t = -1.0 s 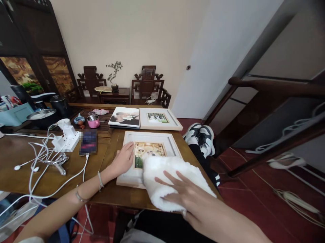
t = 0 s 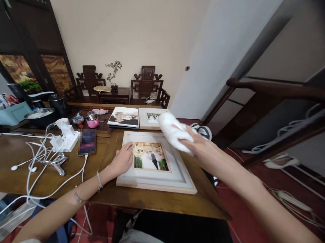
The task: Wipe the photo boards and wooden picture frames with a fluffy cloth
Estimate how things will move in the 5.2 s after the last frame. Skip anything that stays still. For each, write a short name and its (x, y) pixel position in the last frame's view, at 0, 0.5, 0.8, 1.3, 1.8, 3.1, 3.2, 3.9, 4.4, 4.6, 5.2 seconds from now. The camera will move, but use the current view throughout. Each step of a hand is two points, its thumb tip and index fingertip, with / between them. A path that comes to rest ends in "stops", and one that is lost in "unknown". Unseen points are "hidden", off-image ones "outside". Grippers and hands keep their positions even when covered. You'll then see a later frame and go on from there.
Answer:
fluffy white cloth: (175, 132) (180, 178) (168, 154) (174, 173) (164, 136) (173, 169) (175, 167) (174, 149) (157, 135) (178, 140) (177, 138)
left hand: (132, 153)/(136, 146) (132, 153)/(135, 146) (132, 153)/(136, 147) (132, 153)/(136, 146) (133, 153)/(136, 147) (132, 151)/(132, 141) (130, 153)/(132, 142) (125, 158)/(137, 147) stops
right hand: (196, 153)/(172, 146) (192, 200)/(164, 195) (178, 172)/(153, 160) (187, 198)/(155, 190) (163, 148)/(149, 140) (185, 188)/(157, 185) (184, 188)/(158, 186) (195, 160)/(172, 155) (154, 143)/(146, 142) (183, 149)/(168, 150) (180, 147)/(164, 143)

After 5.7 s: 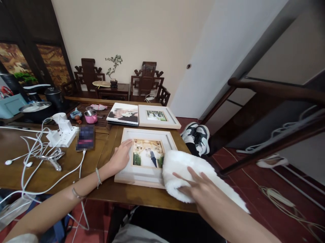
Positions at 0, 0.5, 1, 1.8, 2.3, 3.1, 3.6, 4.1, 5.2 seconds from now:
fluffy white cloth: (196, 178) (179, 172) (171, 135) (162, 137) (165, 147) (161, 146) (161, 171) (146, 134) (188, 158)
left hand: (124, 152)/(134, 143) (124, 152)/(134, 143) (123, 153)/(135, 143) (124, 152)/(135, 142) (128, 150)/(135, 143) (129, 150)/(135, 143) (129, 151)/(135, 143) (133, 145)/(131, 133) (125, 152)/(135, 144)
right hand: (208, 206)/(175, 192) (181, 195)/(158, 186) (170, 146)/(158, 142) (162, 150)/(148, 144) (170, 161)/(150, 150) (164, 161)/(144, 152) (175, 190)/(146, 191) (140, 146)/(130, 143) (203, 175)/(179, 169)

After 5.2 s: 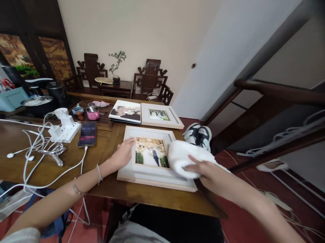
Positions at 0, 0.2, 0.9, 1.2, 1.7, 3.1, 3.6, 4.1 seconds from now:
fluffy white cloth: (191, 159) (168, 130) (192, 161) (182, 140) (200, 178) (162, 153) (166, 126) (168, 178)
right hand: (206, 176)/(181, 169) (169, 141)/(154, 133) (200, 178)/(176, 172) (187, 157)/(170, 152) (206, 204)/(177, 190) (170, 170)/(148, 163) (174, 138)/(154, 134) (194, 210)/(151, 196)

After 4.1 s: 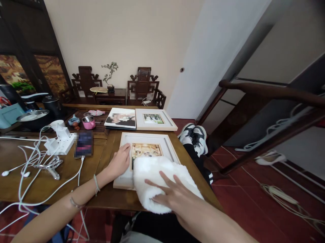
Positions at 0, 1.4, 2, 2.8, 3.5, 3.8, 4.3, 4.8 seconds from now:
fluffy white cloth: (164, 182) (152, 142) (150, 141) (153, 169) (156, 179) (179, 178) (176, 181) (174, 140)
left hand: (128, 154)/(133, 147) (131, 151)/(134, 145) (133, 151)/(132, 138) (127, 154)/(133, 148) (127, 156)/(133, 147) (127, 155)/(133, 148) stops
right hand: (190, 213)/(149, 203) (157, 155)/(138, 152) (147, 154)/(133, 150) (157, 186)/(137, 183) (165, 206)/(138, 199) (188, 202)/(159, 195) (184, 206)/(157, 199) (179, 151)/(161, 144)

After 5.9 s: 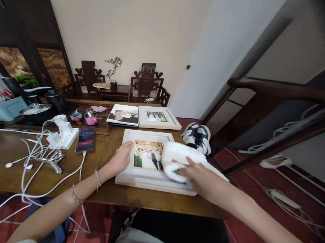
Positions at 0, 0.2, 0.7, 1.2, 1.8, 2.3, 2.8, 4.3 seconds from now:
fluffy white cloth: (187, 162) (178, 138) (195, 173) (181, 148) (171, 137) (174, 178) (164, 147) (151, 137)
left hand: (127, 151)/(136, 145) (126, 151)/(136, 145) (125, 153)/(135, 145) (124, 153)/(135, 144) (124, 153)/(135, 144) (129, 152)/(135, 144) (129, 151)/(135, 144) (133, 147)/(134, 138)
right hand: (201, 181)/(173, 175) (183, 149)/(166, 145) (211, 197)/(176, 186) (192, 166)/(169, 159) (173, 149)/(159, 144) (191, 201)/(158, 193) (164, 161)/(148, 154) (145, 151)/(133, 147)

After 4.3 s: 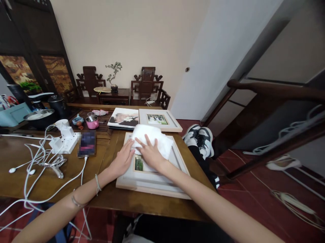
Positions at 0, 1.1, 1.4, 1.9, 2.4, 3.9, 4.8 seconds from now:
fluffy white cloth: (151, 140) (200, 186) (163, 177) (190, 155) (149, 136) (174, 146) (167, 138)
left hand: (134, 150)/(135, 142) (134, 154)/(136, 148) stops
right hand: (146, 155)/(134, 150) (205, 211)/(178, 203) (167, 203)/(144, 197) (200, 171)/(178, 165) (148, 147)/(140, 145) (178, 159)/(160, 149) (165, 152)/(152, 144)

